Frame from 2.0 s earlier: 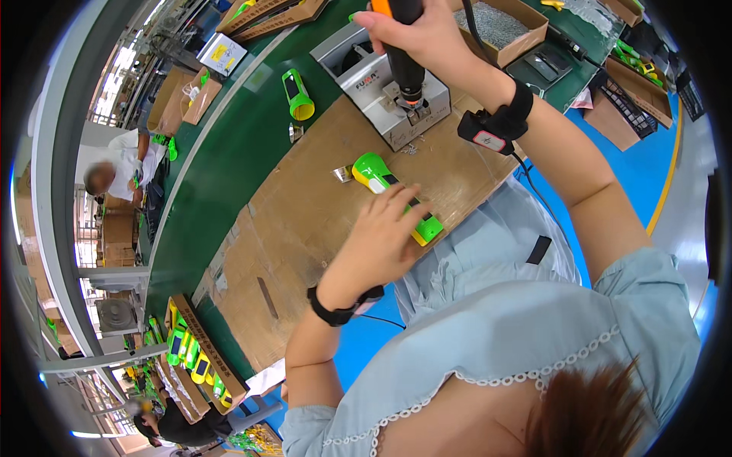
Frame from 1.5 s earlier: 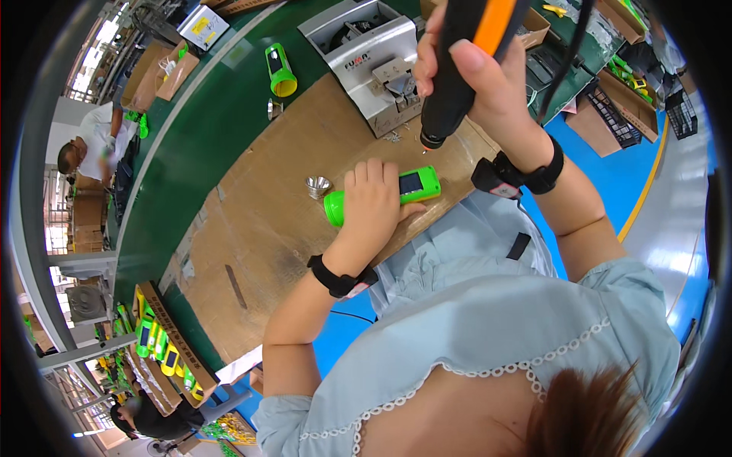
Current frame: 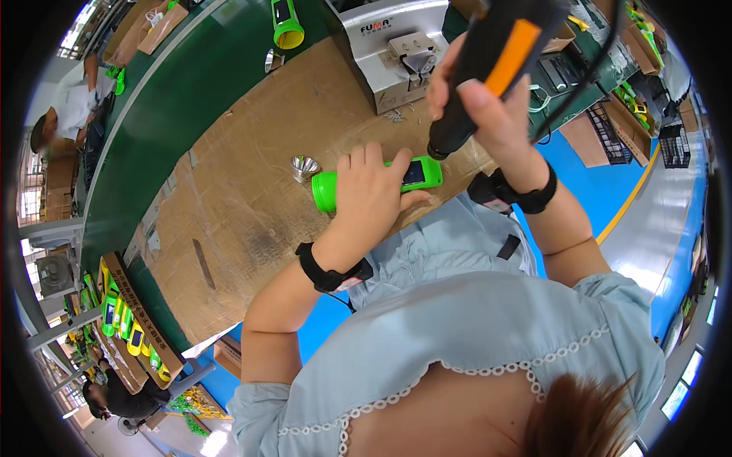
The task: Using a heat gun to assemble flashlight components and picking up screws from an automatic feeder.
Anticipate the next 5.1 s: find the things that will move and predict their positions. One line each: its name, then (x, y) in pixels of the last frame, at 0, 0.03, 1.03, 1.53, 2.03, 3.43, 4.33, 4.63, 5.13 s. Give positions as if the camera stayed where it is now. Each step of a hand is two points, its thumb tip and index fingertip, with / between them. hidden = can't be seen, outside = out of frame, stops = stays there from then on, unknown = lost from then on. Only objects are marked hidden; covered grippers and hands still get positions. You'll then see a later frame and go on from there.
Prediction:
black and orange electric screwdriver: (494, 66) (491, 66) outside (532, 109) (533, 20) (499, 113) outside outside (474, 67)
green and yellow flashlight body: (377, 183) (377, 183) (371, 181) (369, 175) (368, 177) (366, 177) (385, 168) (404, 167) (409, 171)
left hand: (421, 194)/(404, 156) (421, 195)/(405, 157) (414, 190)/(400, 154) (406, 180)/(394, 148) (405, 182)/(394, 150) (404, 180)/(392, 150) (376, 196)/(356, 172) (406, 191)/(387, 155) (403, 181)/(387, 129)
right hand: (469, 88)/(449, 54) (466, 89)/(447, 57) outside (542, 151)/(501, 51) (535, 4)/outside (485, 155)/(467, 78) outside outside (472, 107)/(436, 29)

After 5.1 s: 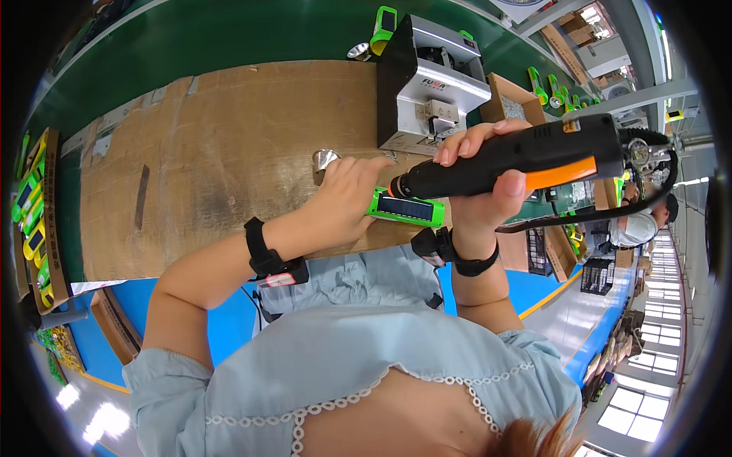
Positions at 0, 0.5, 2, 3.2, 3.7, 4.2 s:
black and orange electric screwdriver: (517, 159) (502, 153) (541, 102) (494, 193) (485, 180) (514, 158)
left hand: (374, 212)/(390, 163) (374, 211)/(391, 165) (365, 211)/(376, 182) (361, 208)/(367, 179) (355, 205)/(364, 184) (356, 205)/(366, 178)
right hand: (515, 181)/(500, 121) (490, 170)/(483, 119) (532, 80)/(531, 77) (467, 217)/(470, 161) (438, 202)/(445, 155) (482, 158)/(496, 130)

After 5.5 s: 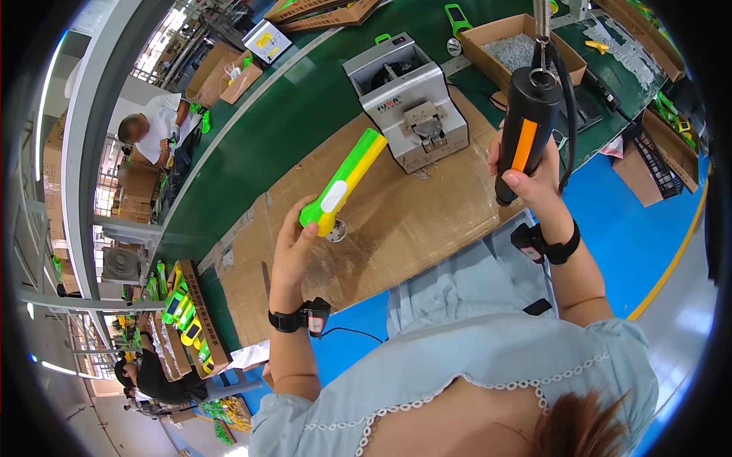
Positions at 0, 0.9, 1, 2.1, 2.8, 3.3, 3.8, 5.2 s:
black and orange electric screwdriver: (525, 135) (520, 130) (521, 131) (488, 125) (528, 165) (504, 120) (408, 145) (533, 76)
green and yellow flashlight body: (343, 183) (349, 191) (348, 191) (339, 234) (373, 247) (388, 244) (379, 252) (410, 252)
left hand: (317, 222)/(315, 198) (350, 249)/(356, 256) (351, 249)/(356, 255) (348, 282)/(331, 292) (374, 275)/(371, 264) (392, 266)/(379, 239) (406, 258)/(383, 233) (430, 265)/(419, 244)
right hand: (501, 176)/(503, 118) (489, 183)/(492, 117) (492, 187)/(493, 117) (489, 185)/(494, 108) (505, 181)/(418, 197) (463, 198)/(415, 135) (360, 223)/(342, 180) (501, 96)/(497, 68)

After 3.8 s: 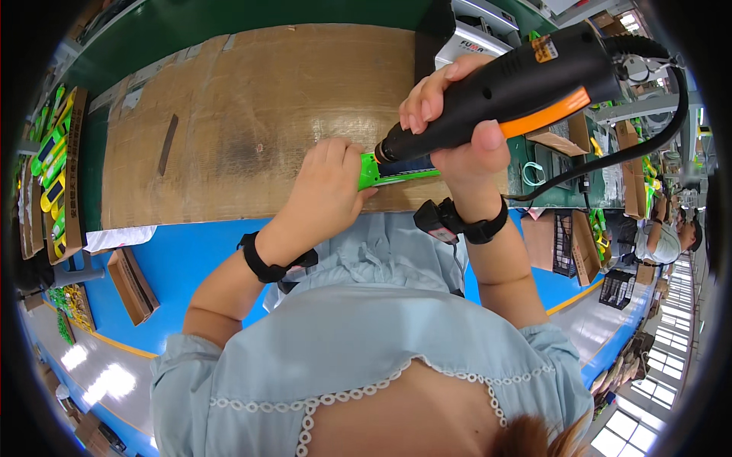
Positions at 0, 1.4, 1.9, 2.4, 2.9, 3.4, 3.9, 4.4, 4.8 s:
black and orange electric screwdriver: (503, 97) (578, 134) (565, 108) (500, 132) (549, 156) stops
green and yellow flashlight body: (383, 170) (399, 190) (399, 179) (326, 24) outside outside stops
small bunch of loose screws: (427, 120) (427, 120) (427, 120) (427, 120) (427, 120) (427, 120) (422, 138) (419, 169) (417, 190)
left hand: (368, 190)/(365, 150) (391, 211)/(390, 183) (394, 191)/(398, 166) (325, 10)/(317, 23) outside (393, 57)/(395, 47) (405, 223)/(416, 237) (417, 192)/(436, 199) (412, 189)/(431, 200)
right hand: (493, 136)/(448, 70) (586, 137)/(584, 115) (555, 140)/(559, 121) (482, 125)/(479, 120) (470, 97)/(463, 94) (445, 83)/(428, 86) (426, 92)/(403, 133) (432, 154)/(408, 193) (443, 190)/(417, 218)

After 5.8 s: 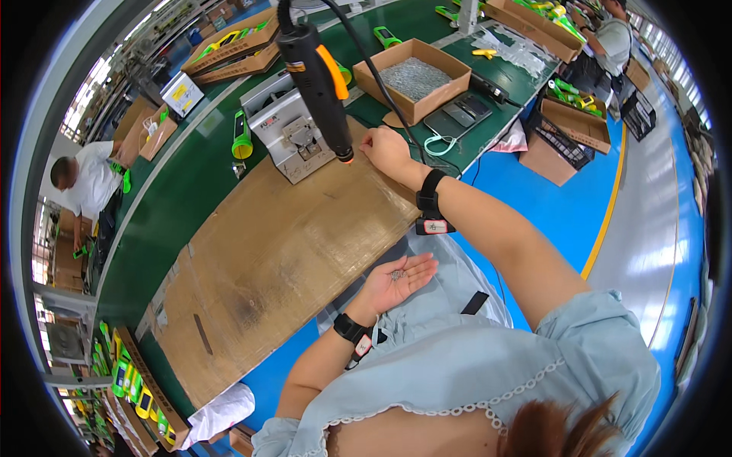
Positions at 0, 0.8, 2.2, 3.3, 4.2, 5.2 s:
small bunch of loose screws: (397, 275) (349, 254) (346, 247) (341, 242) hidden hidden
left hand: (403, 257)/(427, 257) (351, 231)/(377, 227) (348, 228)/(359, 223) (339, 226)/(345, 222) (345, 173)/(345, 178) (290, 103)/(278, 107)
right hand: (363, 147)/(367, 145) (411, 131)/(411, 130) (408, 148)/(412, 145) (495, 65)/(501, 68) (407, 161)/(408, 161) (461, 158)/(456, 160)

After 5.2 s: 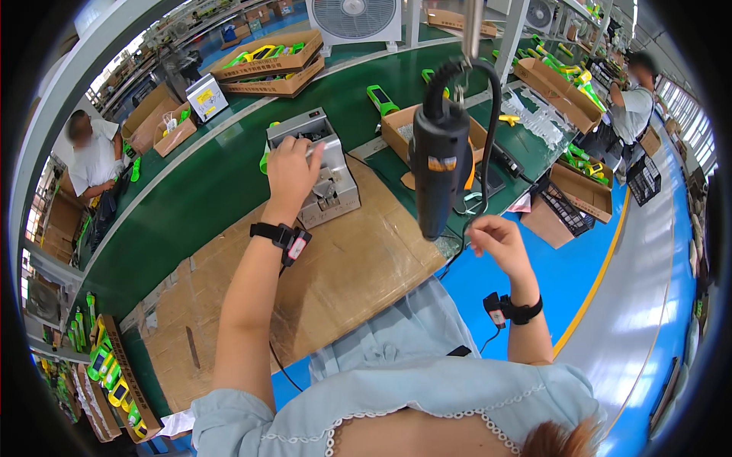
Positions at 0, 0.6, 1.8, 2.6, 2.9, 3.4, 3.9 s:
silver automatic screw feeder: (316, 167) (326, 179) (327, 172) (350, 170) (350, 170) (343, 173) (344, 174)
large handful of screws: hidden hidden hidden (458, 141) (431, 110) (335, 122) (318, 148)
left hand: (320, 146)/(308, 146) (363, 180)/(346, 176) (283, 176)/(297, 164) (301, 171)/(309, 162) stops
right hand: (471, 234)/(467, 233) (475, 193)/(472, 197) (438, 146)/(450, 151) (451, 124)/(456, 142) (431, 87)/(431, 107) (335, 95)/(337, 119) (314, 130)/(323, 133)

